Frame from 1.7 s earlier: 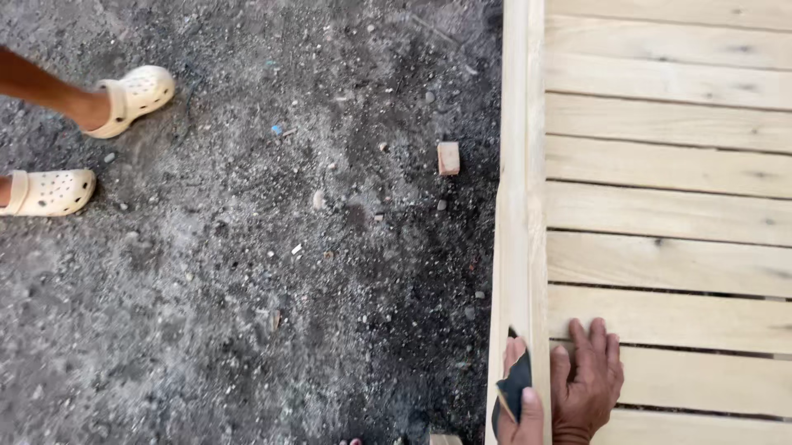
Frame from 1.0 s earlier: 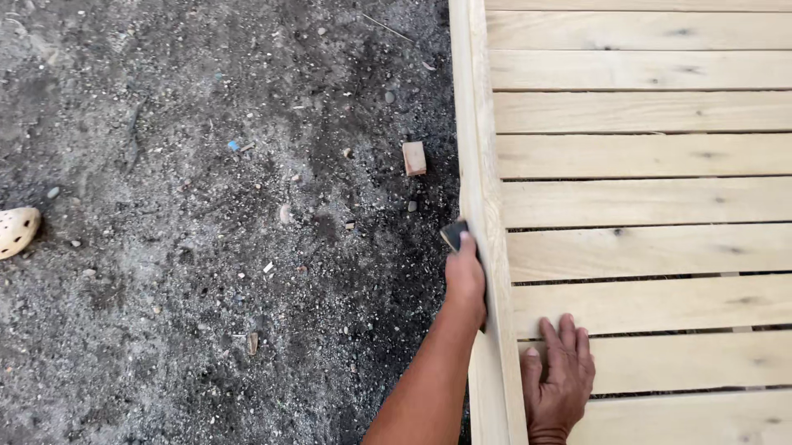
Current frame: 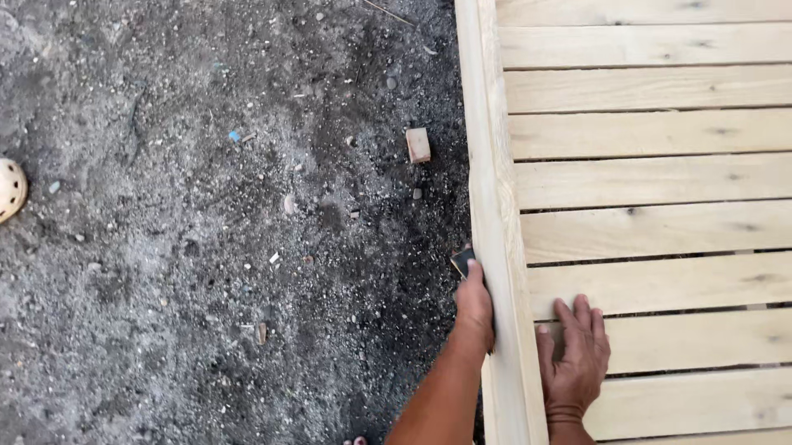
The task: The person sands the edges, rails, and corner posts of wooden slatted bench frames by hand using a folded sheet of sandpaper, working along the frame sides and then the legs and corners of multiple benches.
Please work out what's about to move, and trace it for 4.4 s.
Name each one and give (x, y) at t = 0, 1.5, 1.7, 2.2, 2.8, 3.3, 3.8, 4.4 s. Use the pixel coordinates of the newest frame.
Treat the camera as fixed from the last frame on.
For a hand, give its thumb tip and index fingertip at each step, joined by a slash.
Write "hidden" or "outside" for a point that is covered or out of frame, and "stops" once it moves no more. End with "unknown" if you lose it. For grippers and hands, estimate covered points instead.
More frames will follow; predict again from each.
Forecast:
folded dark sandpaper sheet: (465, 263) (476, 406) (484, 418) (439, 421) outside outside outside (452, 440)
left hand: (472, 266)/(493, 278) (364, 432)/(358, 409) (361, 437)/(357, 412) (433, 444)/(427, 422) outside outside outside/(414, 444) outside
right hand: (541, 327)/(558, 304) (536, 305)/(555, 282) (536, 306)/(555, 282) (532, 298)/(550, 274) (566, 284)/(564, 261) (426, 350)/(417, 323) (434, 343)/(427, 319) (414, 364)/(405, 338)

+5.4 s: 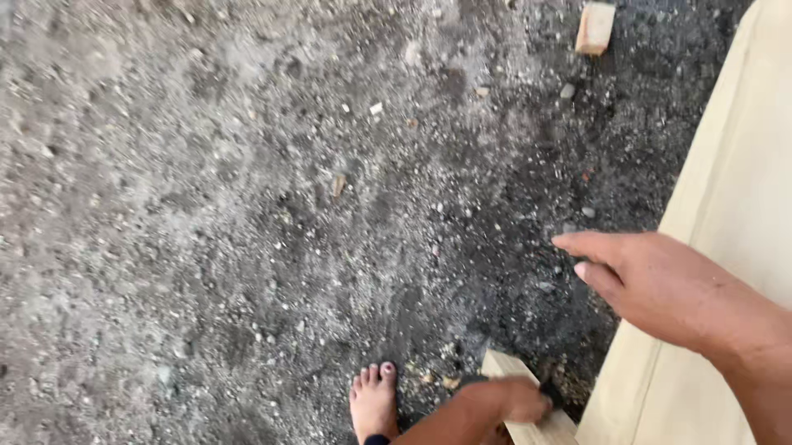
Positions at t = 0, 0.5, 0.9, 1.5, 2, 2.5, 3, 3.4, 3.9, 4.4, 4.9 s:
folded dark sandpaper sheet: (540, 396) (502, 399) (498, 426) (585, 360) (635, 290) (610, 247) (614, 228) (651, 134) (630, 131) (616, 147) (615, 176)
left hand: (552, 400)/(535, 406) (441, 369)/(438, 355) (403, 373)/(396, 348) (451, 302)/(423, 284) (677, 246)/(644, 203) (645, 215)/(619, 235) (648, 193)/(625, 197) (679, 124)/(677, 133) (656, 121)/(659, 132) (632, 135)/(628, 145) (632, 160)/(643, 171)
right hand: (572, 264)/(557, 241) (578, 262)/(563, 241) (584, 241)/(572, 215) (751, 115)/(779, 91) outside outside outside/(786, 53) (787, 54)/(776, 59) (790, 52)/(770, 55) outside/(780, 53) outside/(791, 44)

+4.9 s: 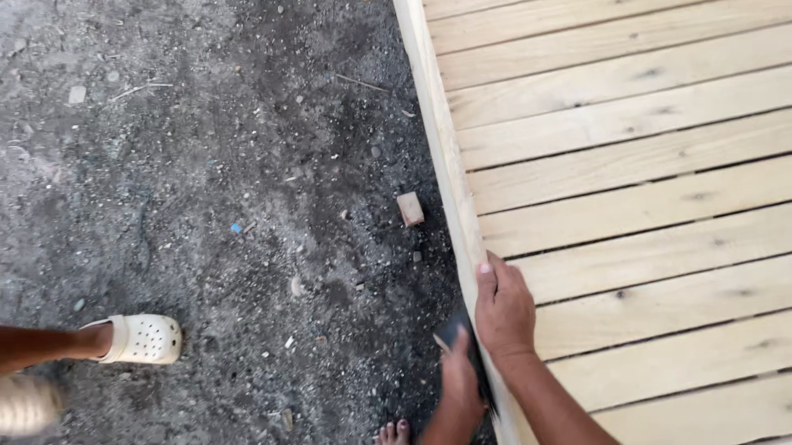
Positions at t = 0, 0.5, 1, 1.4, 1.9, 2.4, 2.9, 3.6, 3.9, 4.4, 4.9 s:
folded dark sandpaper sheet: (457, 335) (460, 351) (470, 397) (466, 367) (453, 283) (440, 224) (438, 215) (430, 220) (431, 239) (425, 221) (422, 185)
left hand: (459, 324)/(474, 318) (465, 343)/(477, 338) (481, 393)/(494, 388) (480, 362)/(496, 359) (462, 289)/(472, 291) (450, 221)/(469, 237) (443, 213)/(458, 224) (434, 213)/(446, 214) (434, 223)/(453, 224) (431, 205)/(441, 207) (424, 167)/(442, 166)
right hand: (487, 265)/(487, 253) (482, 264)/(484, 239) (507, 348)/(508, 317) (512, 352)/(510, 321) (504, 309)/(502, 295) (482, 240)/(484, 229) (486, 247)/(489, 238) (483, 260)/(483, 242) (479, 245)/(478, 226) (506, 137)/(521, 112) (472, 147)/(475, 121)

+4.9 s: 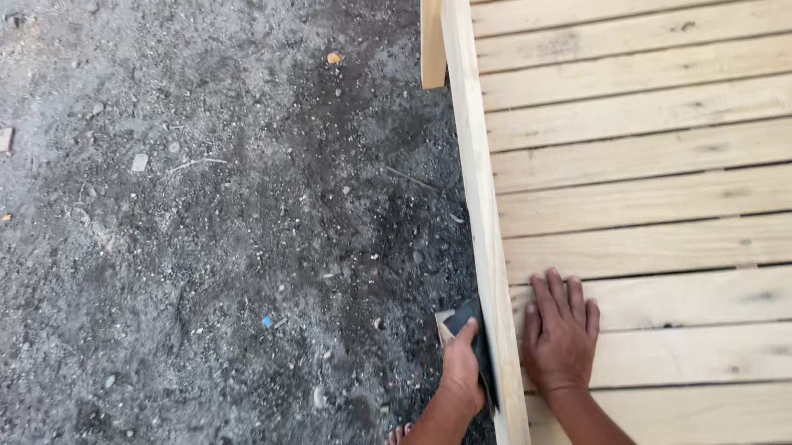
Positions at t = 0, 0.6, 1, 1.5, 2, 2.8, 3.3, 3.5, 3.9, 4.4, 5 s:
folded dark sandpaper sheet: (468, 326) (457, 265) (461, 313) (464, 360) (464, 366) (503, 403) (507, 441) (492, 344) outside outside outside
left hand: (473, 310)/(492, 305) (462, 257)/(486, 260) (465, 307)/(486, 309) (471, 349)/(487, 347) (472, 360)/(495, 359) (550, 444)/(543, 389) outside/(556, 410) (537, 386)/(549, 346) outside outside outside
right hand: (531, 308)/(537, 276) (529, 313)/(536, 279) (530, 309)/(536, 275) (533, 311)/(528, 276) (550, 382)/(549, 342) (552, 389)/(549, 351) (569, 386)/(559, 351) outside/(592, 405) outside outside outside

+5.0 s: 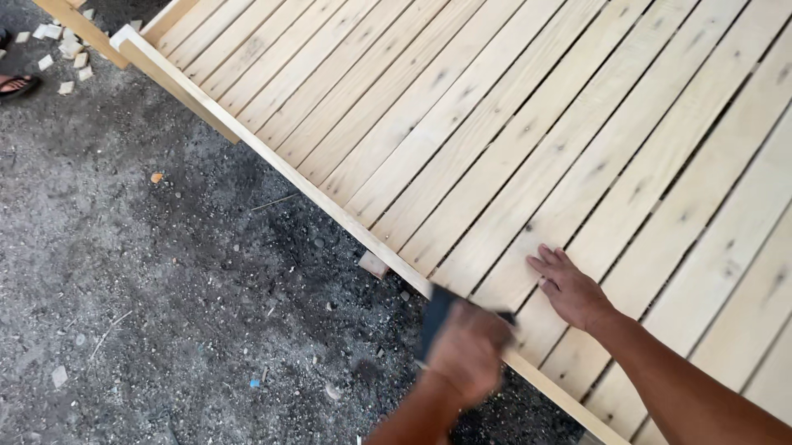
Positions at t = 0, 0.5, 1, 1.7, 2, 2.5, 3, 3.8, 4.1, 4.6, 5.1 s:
folded dark sandpaper sheet: (460, 328) (467, 335) (477, 327) (457, 320) (507, 353) (451, 308) (481, 334) (410, 281) (374, 248) (359, 234) (370, 244)
left hand: (493, 352)/(500, 337) (512, 359)/(521, 351) (518, 370)/(528, 329) (496, 345)/(501, 331) (541, 388)/(545, 378) (473, 330)/(495, 328) (506, 355)/(507, 350) (436, 297)/(445, 299) (403, 258)/(411, 262) (382, 243)/(391, 245) (384, 261)/(400, 265)
right hand: (536, 276)/(521, 248) (559, 303)/(541, 275) (559, 309)/(544, 286) (555, 301)/(544, 285) (570, 286)/(554, 284) (592, 325)/(580, 331) (570, 332)/(569, 349) (569, 335)/(572, 345) (517, 293)/(520, 298) (508, 278)/(510, 292) (507, 284)/(511, 297)

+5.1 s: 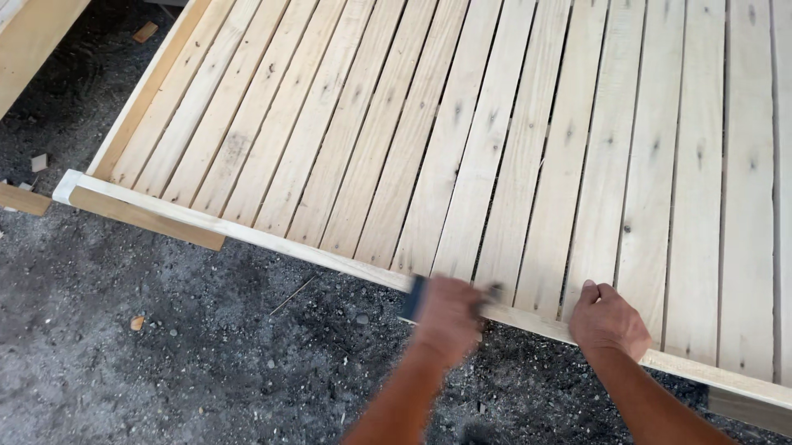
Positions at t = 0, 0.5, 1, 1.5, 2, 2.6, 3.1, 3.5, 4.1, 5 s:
folded dark sandpaper sheet: (443, 302) (444, 305) (495, 313) (528, 319) (434, 296) (415, 291) (405, 290) (315, 269) (353, 277) (239, 240)
left hand: (469, 314)/(484, 310) (473, 311)/(487, 304) (530, 316)/(520, 319) (557, 333)/(554, 329) (463, 301)/(465, 292) (444, 304)/(449, 288) (434, 297)/(434, 288) (349, 255)/(347, 269) (382, 277)/(388, 270) (274, 236)/(274, 228)
right hand: (591, 284)/(593, 294) (588, 286)/(592, 295) (588, 287)/(590, 296) (617, 274)/(592, 294) (517, 258)/(505, 286) (528, 256)/(531, 280) (524, 257)/(526, 282) (521, 262)/(524, 281) (520, 261)/(526, 280) (431, 240)/(439, 261)

